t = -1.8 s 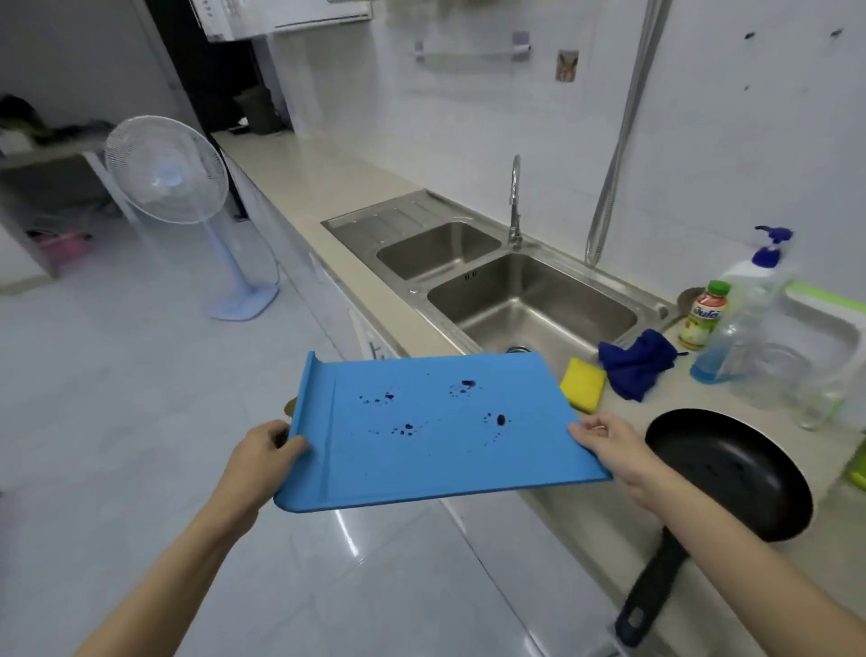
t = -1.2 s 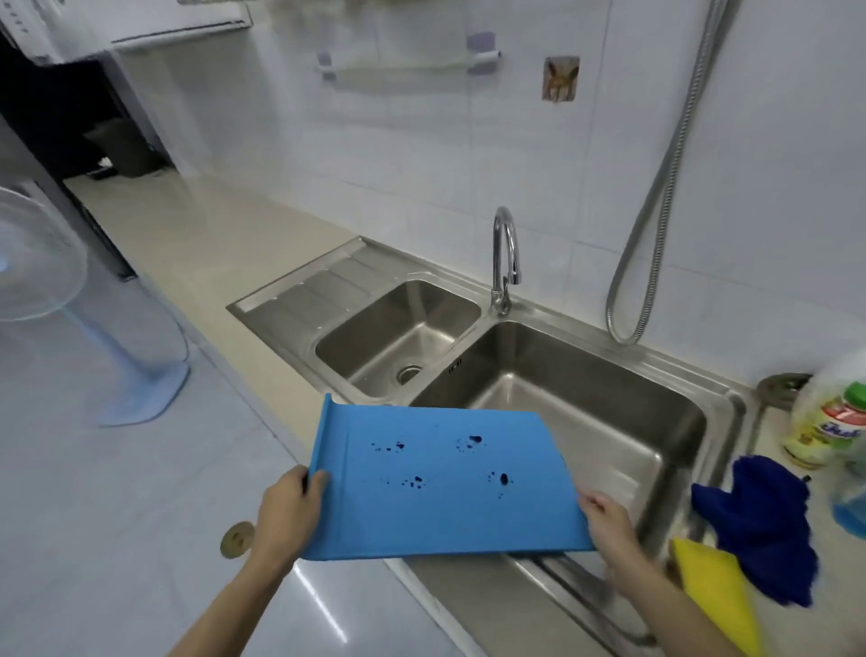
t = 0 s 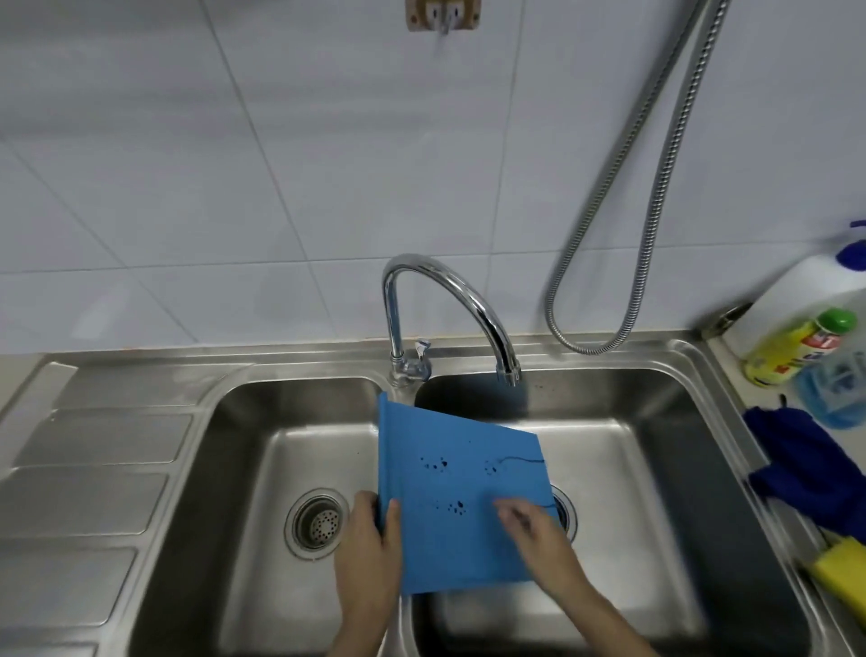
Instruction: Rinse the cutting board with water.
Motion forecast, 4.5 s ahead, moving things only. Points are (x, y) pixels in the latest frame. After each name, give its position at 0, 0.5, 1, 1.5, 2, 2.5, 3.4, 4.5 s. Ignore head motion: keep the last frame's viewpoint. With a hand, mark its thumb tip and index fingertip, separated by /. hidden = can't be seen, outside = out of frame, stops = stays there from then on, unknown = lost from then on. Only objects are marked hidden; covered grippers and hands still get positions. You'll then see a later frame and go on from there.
blue cutting board: (463, 494) (484, 485) (492, 486) (495, 507) (492, 512) (493, 484) (490, 485) (485, 474)
yellow sponge: (844, 576) (855, 581) (865, 587) outside (695, 581) (438, 517) (447, 471) (527, 511)
chrome faucet handle: (421, 358) (407, 369) (419, 371) stops
left hand: (394, 501)/(387, 516) (408, 491)/(402, 498) (409, 494)/(404, 499) (411, 500)/(404, 509) (411, 500)/(403, 508) (410, 486)/(404, 502) (413, 486)/(409, 498) (409, 450)/(404, 468)
right hand: (497, 507)/(485, 511) (428, 362)/(425, 378) (450, 367)/(434, 359) (797, 567)/(833, 545) (684, 589)/(715, 580) (427, 520)/(442, 503) (443, 467)/(444, 441) (518, 504)/(534, 506)

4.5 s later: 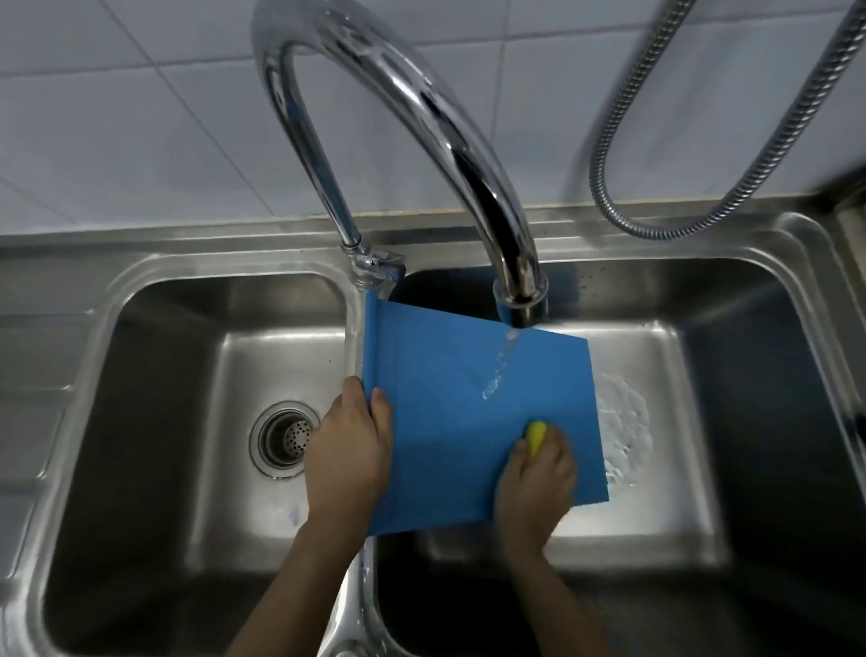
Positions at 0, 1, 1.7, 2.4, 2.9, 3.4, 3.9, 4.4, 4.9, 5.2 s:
blue cutting board: (483, 417) (484, 416) (487, 420) (488, 429) (518, 518) (776, 558) (507, 503) (487, 486) (488, 456) (480, 455)
yellow sponge: (537, 440) (531, 379) (559, 354) (590, 446) (524, 455) (822, 598) (656, 518) (473, 485) (421, 479) (494, 426)
left hand: (376, 386)/(370, 409) (382, 385)/(375, 406) (381, 384)/(376, 407) (351, 446)/(372, 412) (428, 520)/(413, 503) outside/(778, 506) (438, 357)/(405, 368) (374, 456)/(337, 435) (390, 415)/(359, 401) (393, 417)/(361, 399)
right hand: (527, 442)/(546, 436) (525, 381)/(533, 361) (558, 359)/(558, 352) (587, 449)/(590, 455) (524, 461)/(512, 453) (830, 608)/(779, 584) (648, 513)/(626, 523) (464, 486)/(464, 448) (398, 475)/(425, 417) (483, 429)/(506, 398)

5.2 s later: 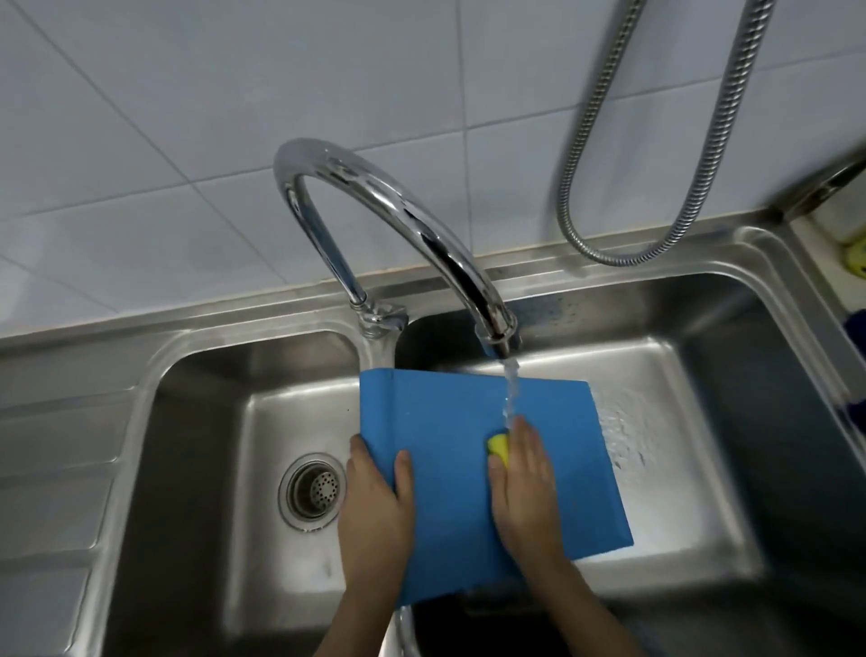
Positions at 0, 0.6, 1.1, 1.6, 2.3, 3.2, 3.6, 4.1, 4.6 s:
yellow sponge: (502, 450) (476, 377) (446, 465) (479, 439) (468, 488) (582, 431) (459, 496) (492, 475) (687, 503)
left hand: (406, 450)/(376, 436) (406, 446)/(379, 441) (408, 445)/(383, 445) (404, 447)/(378, 444) (392, 454)/(374, 408) stops
right hand: (491, 453)/(510, 422) (473, 382)/(483, 361) (427, 461)/(447, 427) (471, 439)/(490, 416) (459, 488)/(476, 443) (580, 428)/(584, 424) (448, 490)/(455, 451) (483, 466)/(490, 441) (654, 467)/(635, 456)

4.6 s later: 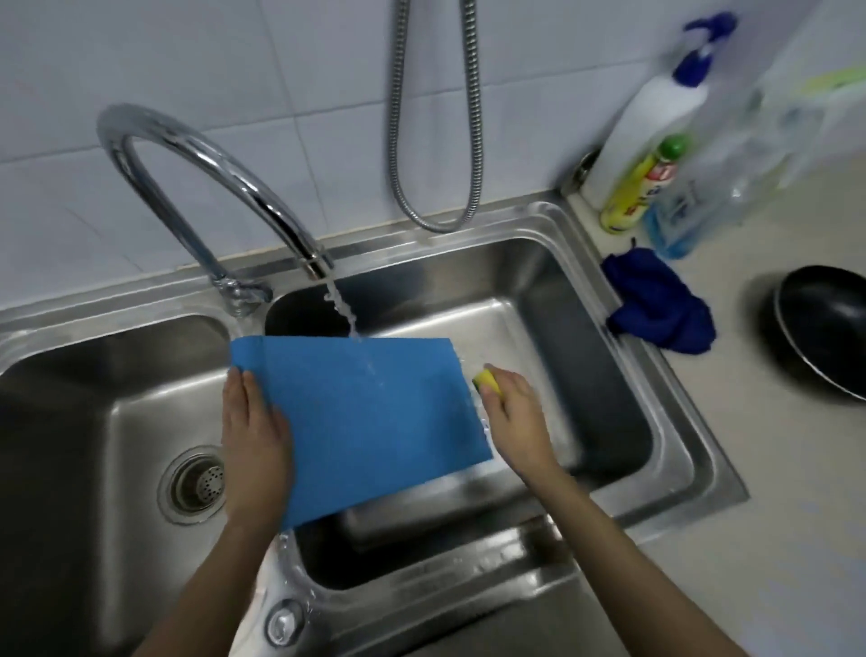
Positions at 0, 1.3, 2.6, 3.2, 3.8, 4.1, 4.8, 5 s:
blue cutting board: (363, 420) (354, 408) (361, 413) (411, 421) (417, 443) (382, 446) (374, 392) (371, 393)
yellow sponge: (487, 383) hidden hidden (751, 415) stops
left hand: (274, 405)/(244, 373) (269, 405)/(249, 365) (276, 402)/(241, 366) (306, 496)/(322, 409) (362, 393)/(345, 399) (277, 406)/(277, 425) (281, 369)/(256, 342) (277, 372)/(254, 343)
right hand: (486, 380)/(478, 379) (370, 375)/(389, 346) (414, 430)/(456, 412) (446, 472)/(404, 423) (407, 405)/(459, 351) (349, 436)/(387, 376) (343, 381)/(357, 342) (425, 380)/(462, 373)

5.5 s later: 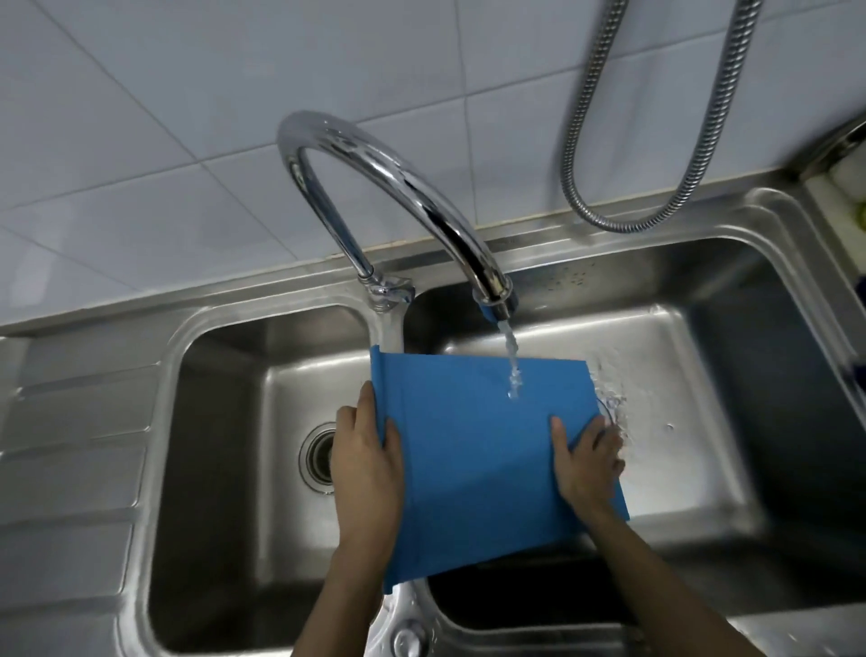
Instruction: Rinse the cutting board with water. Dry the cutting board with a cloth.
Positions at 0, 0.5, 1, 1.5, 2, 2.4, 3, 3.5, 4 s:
blue cutting board: (494, 458) (507, 466) (510, 460) (513, 462) (518, 475) (527, 474) (515, 456) (504, 443) (513, 442)
dark blue cloth: outside outside outside outside outside (745, 320) (432, 480) (607, 414) (434, 414)
left hand: (387, 417)/(368, 379) (394, 422)/(372, 384) (394, 418)/(370, 381) (393, 419)/(377, 385) (406, 450)/(389, 425) (411, 446)/(406, 425) (406, 423)/(401, 404) (407, 418)/(391, 393) (408, 416)/(404, 405)
right hand: (558, 420)/(597, 417) (500, 431)/(524, 400) (379, 322)/(388, 276) (482, 309)/(482, 285) outside (765, 379)/(811, 330) (422, 512)/(450, 451) (594, 416)/(615, 415) (436, 422)/(444, 386)

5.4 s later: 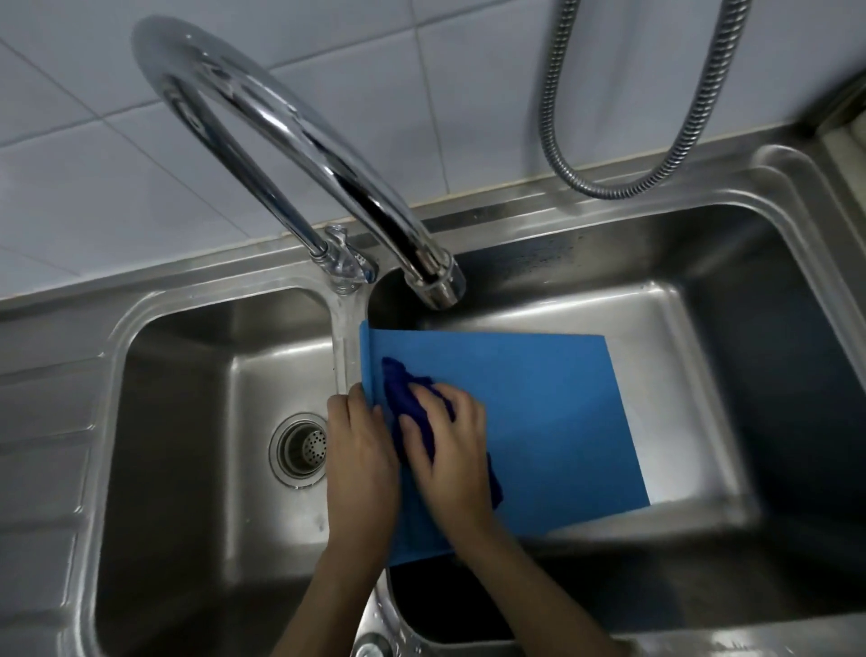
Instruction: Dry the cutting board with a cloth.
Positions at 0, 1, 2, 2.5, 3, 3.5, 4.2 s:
blue cutting board: (503, 433) (496, 430) (460, 415) (453, 415) (434, 510) (538, 565) (456, 465)
dark blue cloth: (422, 417) (633, 421) (431, 400) (581, 355) (596, 592) outside (376, 570)
left hand: (377, 414)/(368, 394) (379, 404)/(372, 391) (348, 441)/(366, 415) (323, 424)/(347, 414) (421, 548)/(400, 489) (479, 429)/(443, 467) (346, 447)/(334, 453)
right hand: (410, 409)/(415, 379) (626, 431)/(648, 436) (426, 393)/(436, 373) (577, 354)/(599, 355) (574, 477)/(559, 476) (737, 551)/(706, 539) (369, 563)/(407, 469)

